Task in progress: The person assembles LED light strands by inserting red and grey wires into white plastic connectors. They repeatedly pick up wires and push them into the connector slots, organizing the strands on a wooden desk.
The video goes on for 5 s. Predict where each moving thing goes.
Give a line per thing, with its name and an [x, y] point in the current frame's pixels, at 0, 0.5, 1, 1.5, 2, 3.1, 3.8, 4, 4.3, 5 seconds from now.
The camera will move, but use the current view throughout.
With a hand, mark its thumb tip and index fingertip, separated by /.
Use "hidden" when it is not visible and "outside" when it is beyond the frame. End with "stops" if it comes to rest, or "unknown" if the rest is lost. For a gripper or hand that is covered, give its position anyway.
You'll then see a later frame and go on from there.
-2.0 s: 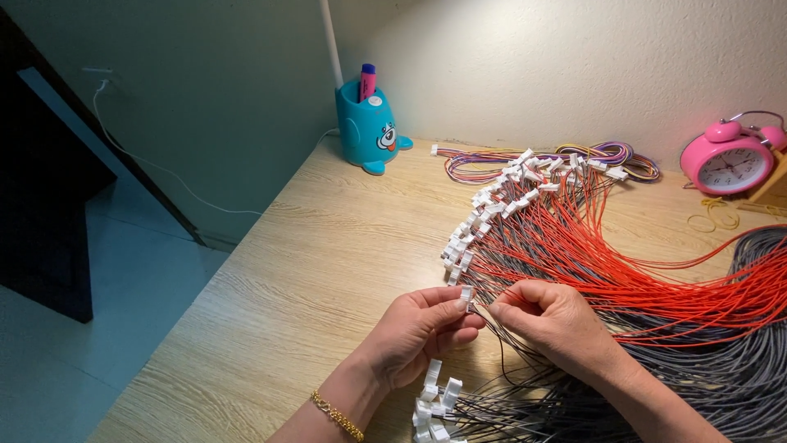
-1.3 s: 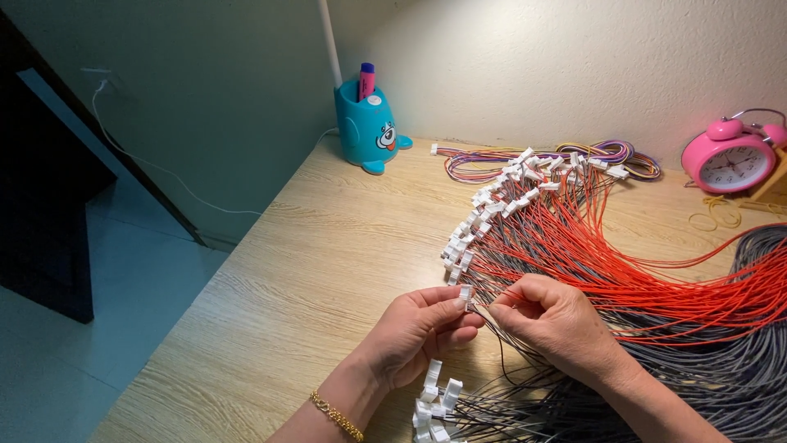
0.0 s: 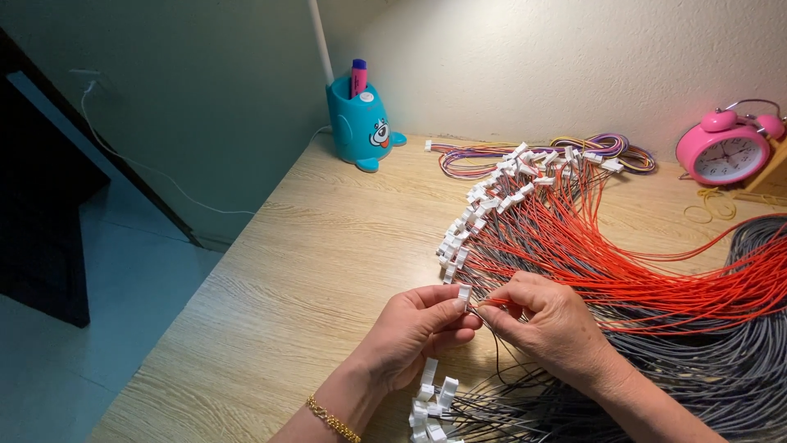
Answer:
white connector with grey wires: [464, 295] [466, 294] [465, 293] [449, 278] [442, 276] [438, 289] stops
white connector with grey wires: hidden hidden hidden hidden hidden hidden hidden hidden [412, 336] [421, 303]
small bunch of red wires: [494, 302] [494, 301] [495, 302] [497, 274] [492, 373] [489, 375] [496, 362] [496, 371] [495, 353] [509, 326]
left hand: [465, 304]/[465, 293] [468, 302]/[467, 292] [468, 300]/[468, 293] [451, 288]/[453, 279] [440, 278]/[444, 270] [462, 325]/[473, 323] [448, 410]/[461, 381] [450, 425]/[468, 395] outside/[475, 427] [433, 341]/[404, 348]
right hand: [482, 312]/[484, 315] [482, 309]/[484, 312] [482, 307]/[484, 312] [504, 288]/[492, 282] [497, 396]/[492, 382] [481, 398]/[489, 394] [504, 388]/[499, 377] [509, 389]/[513, 382] [510, 361]/[513, 361] [516, 334]/[527, 341]

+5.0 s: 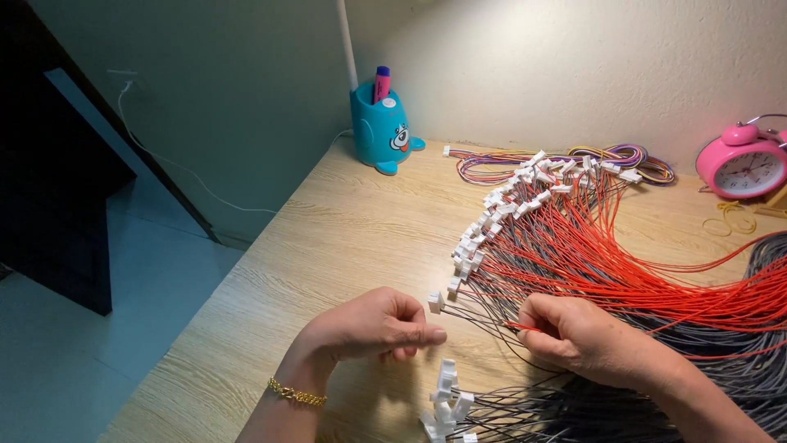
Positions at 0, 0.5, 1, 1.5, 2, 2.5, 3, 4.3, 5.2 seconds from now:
white connector with grey wires: [435, 302] [440, 285] [464, 296] [467, 303] [471, 301] [474, 299] [479, 297] stops
small bunch of red wires: [521, 327] [521, 315] [505, 298] [497, 303] [489, 306] [508, 305] [500, 306] [499, 309] [503, 312]
left hand: [447, 337]/[419, 342] [446, 296]/[450, 292] [461, 298]/[473, 275] [463, 294]/[473, 285] [483, 307]/[485, 309] [472, 300]/[475, 285] [475, 302]/[479, 289] [474, 293]/[476, 279] [476, 296]/[480, 292]
right hand: [528, 336]/[539, 343] [522, 325]/[533, 333] [508, 309]/[504, 307] [500, 310]/[497, 321] [498, 314]/[499, 327] [503, 310]/[508, 314] [497, 312]/[500, 317] [495, 308]/[501, 312] [500, 309]/[506, 312]

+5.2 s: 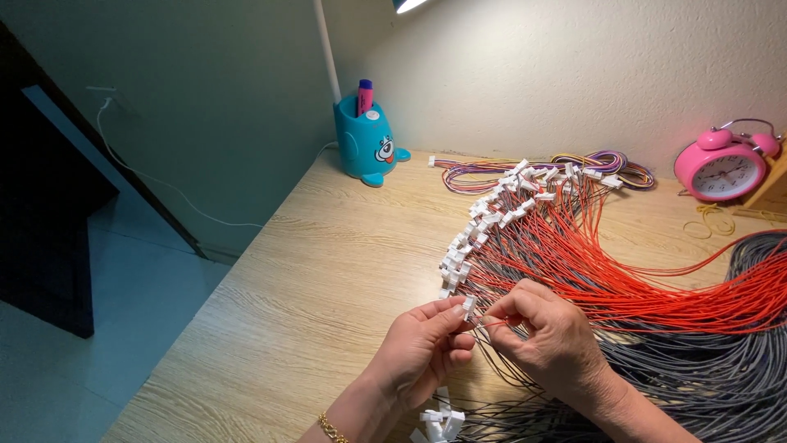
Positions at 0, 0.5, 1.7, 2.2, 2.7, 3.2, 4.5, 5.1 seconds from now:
white connector with grey wires: [469, 305] [470, 303] [476, 282] stops
white connector with grey wires: hidden hidden hidden [451, 290] [465, 299] [467, 300] [467, 299] [475, 301]
small bunch of red wires: [492, 324] [495, 321] [481, 319] [493, 288] [489, 309] [487, 316] stops
left hand: [465, 308]/[469, 303] [463, 306]/[466, 301] [470, 283]/[471, 280] [464, 300]/[469, 275] [465, 304]/[475, 284] [467, 307]/[474, 286] [474, 308]/[475, 287] [481, 312]/[483, 293]
right hand: [489, 321]/[495, 323] [490, 319]/[498, 326] [484, 326]/[472, 314] [499, 302]/[490, 293] [492, 314]/[495, 321] [495, 316]/[499, 328] stops

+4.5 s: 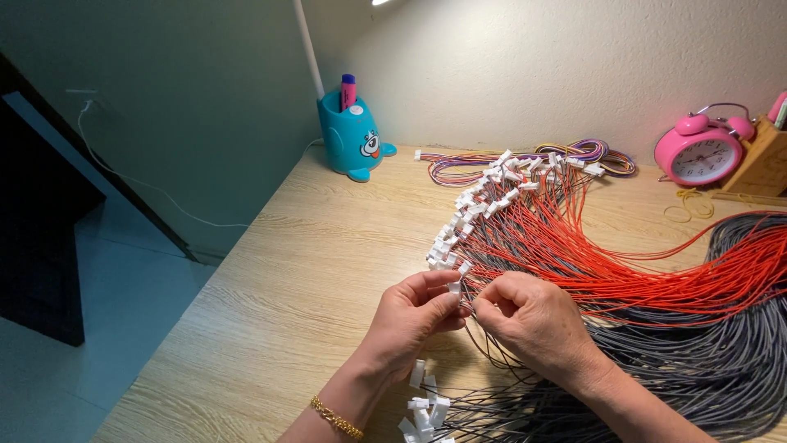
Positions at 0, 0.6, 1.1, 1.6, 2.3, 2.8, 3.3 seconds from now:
white connector with grey wires: [455, 289] [462, 290] [443, 284] [439, 276] [436, 283] stops
white connector with grey wires: [417, 373] [417, 373] [417, 373] [424, 345] [432, 330] [429, 301] hidden
left hand: [460, 296]/[461, 276] [466, 299]/[468, 281] [441, 290]/[449, 274] [440, 283]/[445, 268] [438, 334]/[455, 325] [425, 308]/[442, 295] [424, 309]/[429, 296]
right hand: [480, 303]/[488, 317] [480, 303]/[484, 320] [471, 379]/[471, 378] [479, 373]/[486, 382] [475, 369]/[481, 376] [688, 316]/[665, 310] outside

